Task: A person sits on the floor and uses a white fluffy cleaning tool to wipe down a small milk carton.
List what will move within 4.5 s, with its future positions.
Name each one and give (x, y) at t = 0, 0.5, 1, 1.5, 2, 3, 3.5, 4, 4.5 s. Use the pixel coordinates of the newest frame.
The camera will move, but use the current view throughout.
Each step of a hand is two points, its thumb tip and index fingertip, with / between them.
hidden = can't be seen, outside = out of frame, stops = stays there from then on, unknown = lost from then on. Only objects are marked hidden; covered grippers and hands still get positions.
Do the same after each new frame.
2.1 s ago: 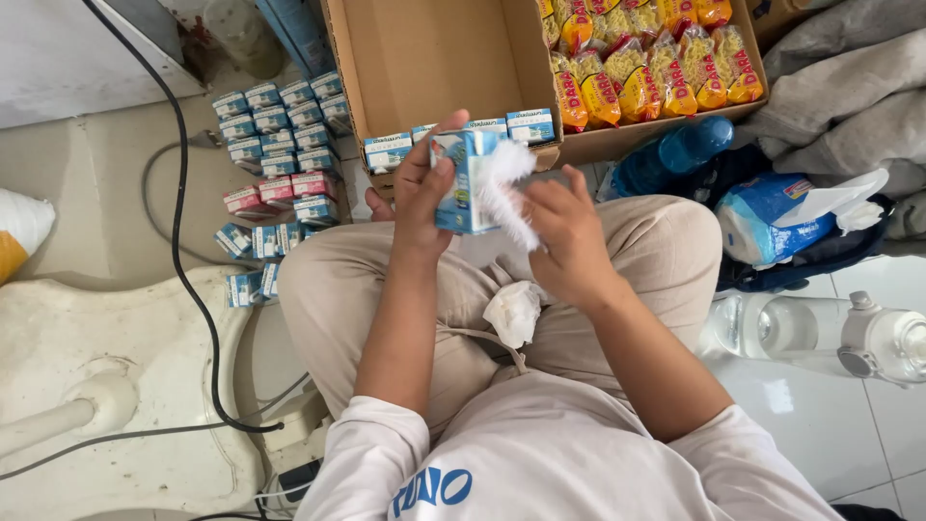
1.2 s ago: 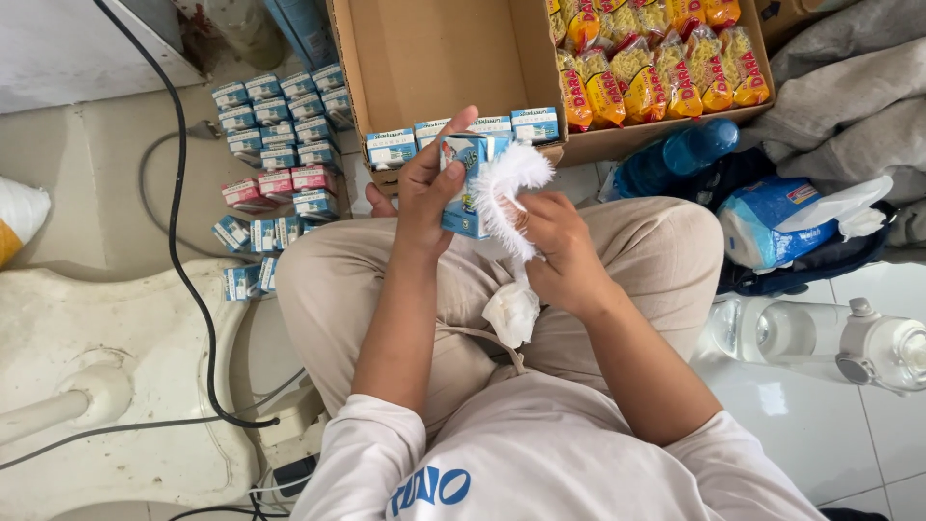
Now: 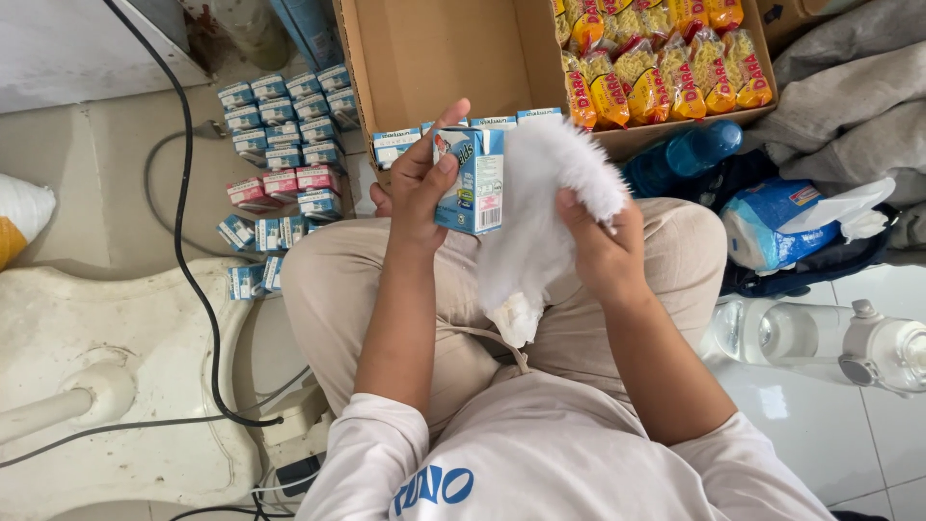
small blue milk carton: (470, 179) (471, 188) (465, 192) (460, 183) (458, 180) (464, 177) (456, 168) (476, 189) (464, 182)
white fluffy cleaning cloth: (544, 195) (527, 154) (509, 156) (505, 163) (504, 174) (511, 164) (497, 183) (532, 156) (512, 173)
left hand: (453, 158)/(453, 110) (469, 162)/(473, 114) (461, 158)/(469, 114) (453, 157)/(460, 114) (456, 159)/(462, 113) (463, 158)/(466, 116) (438, 156)/(441, 116) (472, 167)/(478, 119) (460, 160)/(468, 115)
right hand: (565, 202)/(556, 184) (485, 242)/(497, 179) (473, 250)/(477, 189) (493, 242)/(481, 204) (458, 289)/(472, 212) (457, 283)/(480, 202) (460, 291)/(474, 228) (458, 281)/(503, 174) (455, 285)/(488, 205)

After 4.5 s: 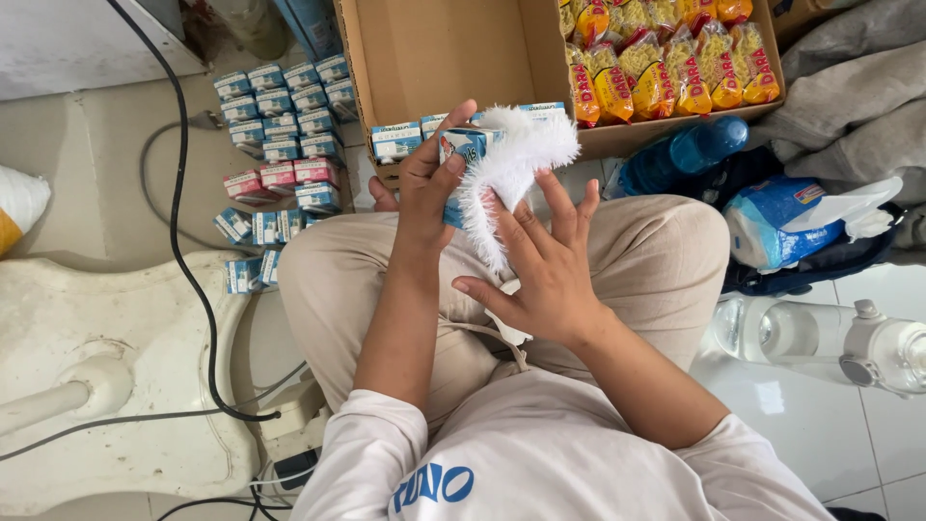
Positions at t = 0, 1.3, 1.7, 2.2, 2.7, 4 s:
small blue milk carton: (463, 177) (462, 161) (469, 174) (476, 177) (484, 181) (484, 184)
white fluffy cleaning cloth: (512, 168) (515, 183) (527, 157) (532, 147) (540, 147) (533, 156)
left hand: (459, 154)/(467, 108) (446, 142)/(440, 98) (462, 150)/(466, 103) (470, 166)/(468, 119) (480, 166)/(479, 121) (487, 162)/(490, 119)
right hand: (453, 282)/(487, 201) (463, 303)/(492, 219) (487, 270)/(506, 191) (494, 249)/(520, 179) (508, 228)/(527, 166) (494, 272)/(522, 188)

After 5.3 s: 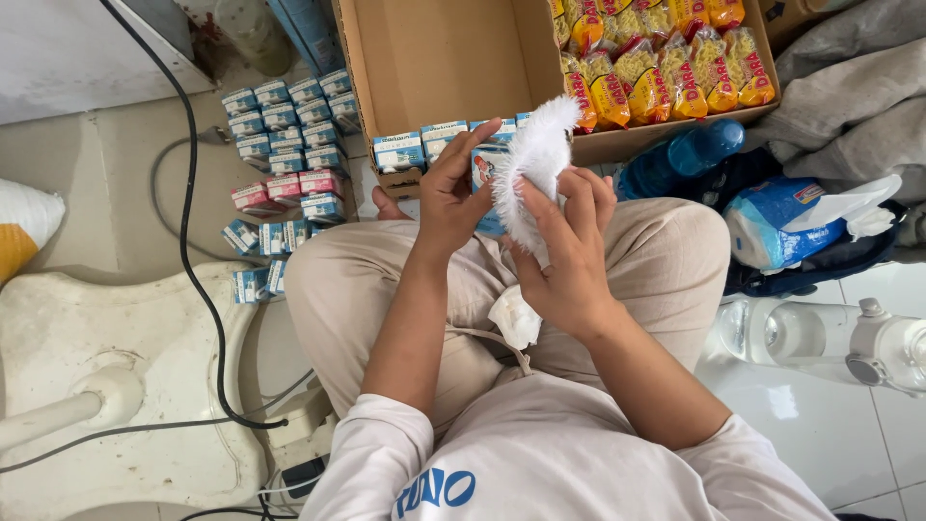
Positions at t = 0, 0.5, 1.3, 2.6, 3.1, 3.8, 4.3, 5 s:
small blue milk carton: (489, 185) (491, 193) (469, 189) (478, 198) (473, 198) (475, 193) (487, 195) (484, 190)
white fluffy cleaning cloth: (535, 166) (541, 152) (518, 160) (525, 151) (518, 157) (521, 155) (540, 154) (534, 151)
left hand: (502, 175)/(492, 124) (529, 186)/(521, 147) (475, 167)/(481, 124) (477, 175)/(480, 131) (494, 178)/(492, 135) (475, 170)/(480, 124) (489, 178)/(488, 131) (481, 173)/(478, 124)
right hand: (508, 232)/(518, 189) (502, 230)/(517, 172) (469, 291)/(489, 199) (472, 273)/(505, 177) (475, 284)/(495, 191) (478, 278)/(501, 191) (478, 265)/(517, 179) (491, 243)/(518, 175)

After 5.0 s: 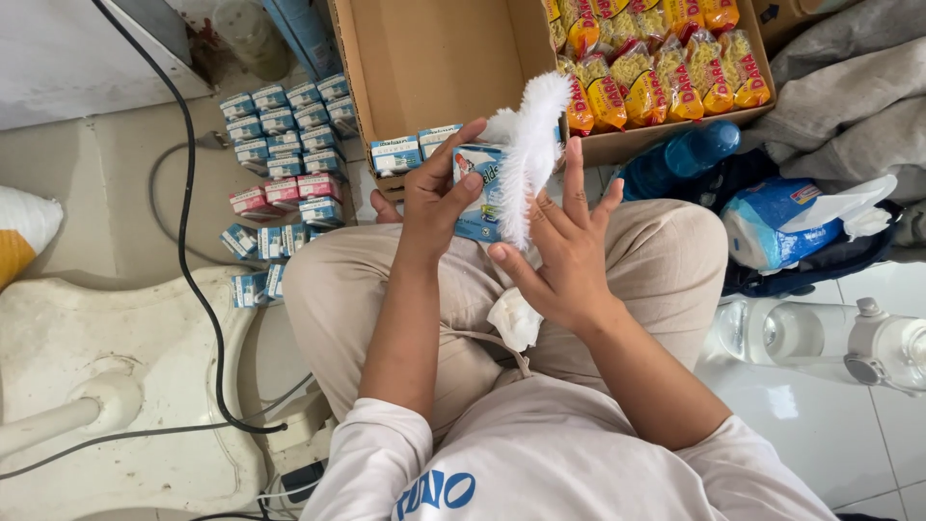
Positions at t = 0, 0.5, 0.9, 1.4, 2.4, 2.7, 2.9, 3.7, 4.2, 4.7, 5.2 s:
small blue milk carton: (482, 192) (478, 192) (474, 190) (480, 191) (471, 189) (469, 188) (469, 188) (462, 188) (458, 186) (459, 190) (467, 192)
white fluffy cleaning cloth: (531, 153) (529, 157) (524, 155) (531, 151) (525, 162) (522, 165) (521, 165) (511, 166) (505, 169) (503, 167) (515, 166)
left hand: (478, 176)/(475, 127) (479, 174)/(472, 125) (477, 174)/(470, 126) (478, 172)/(472, 125) (469, 169)/(464, 121) (469, 169)/(463, 120) (468, 168)/(461, 119) (464, 166)/(463, 116) (460, 166)/(460, 115) (468, 164)/(472, 126) (479, 172)/(479, 129)
right hand: (489, 246)/(515, 177) (485, 249)/(505, 192) (475, 254)/(506, 174) (479, 244)/(511, 170) (473, 261)/(505, 183) (471, 268)/(505, 190) (470, 269)/(503, 195) (469, 272)/(491, 207) (460, 275)/(479, 205) (467, 268)/(483, 200) (464, 267)/(491, 193)

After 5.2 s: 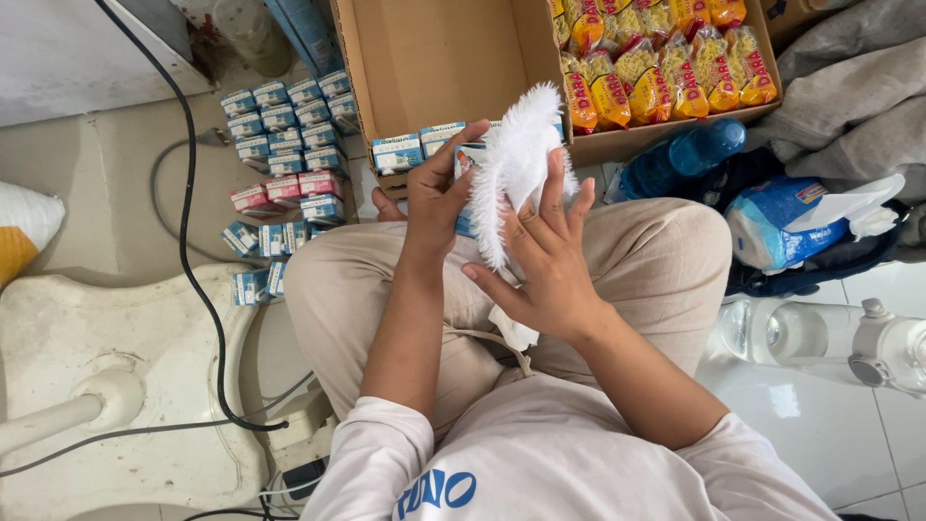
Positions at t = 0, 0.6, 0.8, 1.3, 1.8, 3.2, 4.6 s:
left hand: (479, 171)/(479, 128) (470, 170)/(470, 128) (462, 168)/(465, 123) (458, 165)/(463, 119) (465, 166)/(471, 126) stops
right hand: (464, 267)/(491, 192) (466, 268)/(495, 194) (462, 276)/(480, 205) (459, 287)/(484, 223) (458, 293)/(485, 204) (496, 252)/(511, 197) (505, 237)/(520, 226)

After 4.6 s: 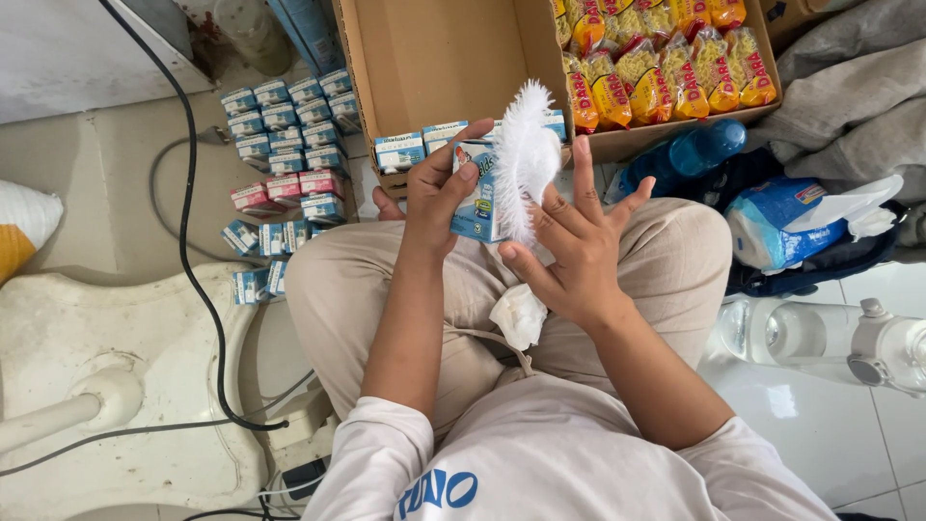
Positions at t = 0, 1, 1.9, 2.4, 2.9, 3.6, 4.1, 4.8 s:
small blue milk carton: (476, 190) (469, 184) (486, 187) (490, 188) (460, 183) (491, 196) (494, 202) (490, 207)
white fluffy cleaning cloth: (525, 162) (514, 164) (530, 147) (532, 148) (500, 163) (530, 150) (536, 151) (542, 182)
left hand: (474, 166)/(488, 128) (470, 157)/(478, 123) (485, 164)/(490, 123) (491, 170)/(487, 125) (461, 152)/(466, 115) (489, 183)/(485, 140) (493, 183)/(495, 137) (491, 189)/(500, 141)
right hand: (508, 236)/(522, 225) (492, 282)/(500, 221) (519, 221)/(517, 189) (512, 225)/(530, 160) (485, 266)/(487, 213) (535, 200)/(535, 193) (551, 190)/(547, 194) (535, 207)/(538, 199)

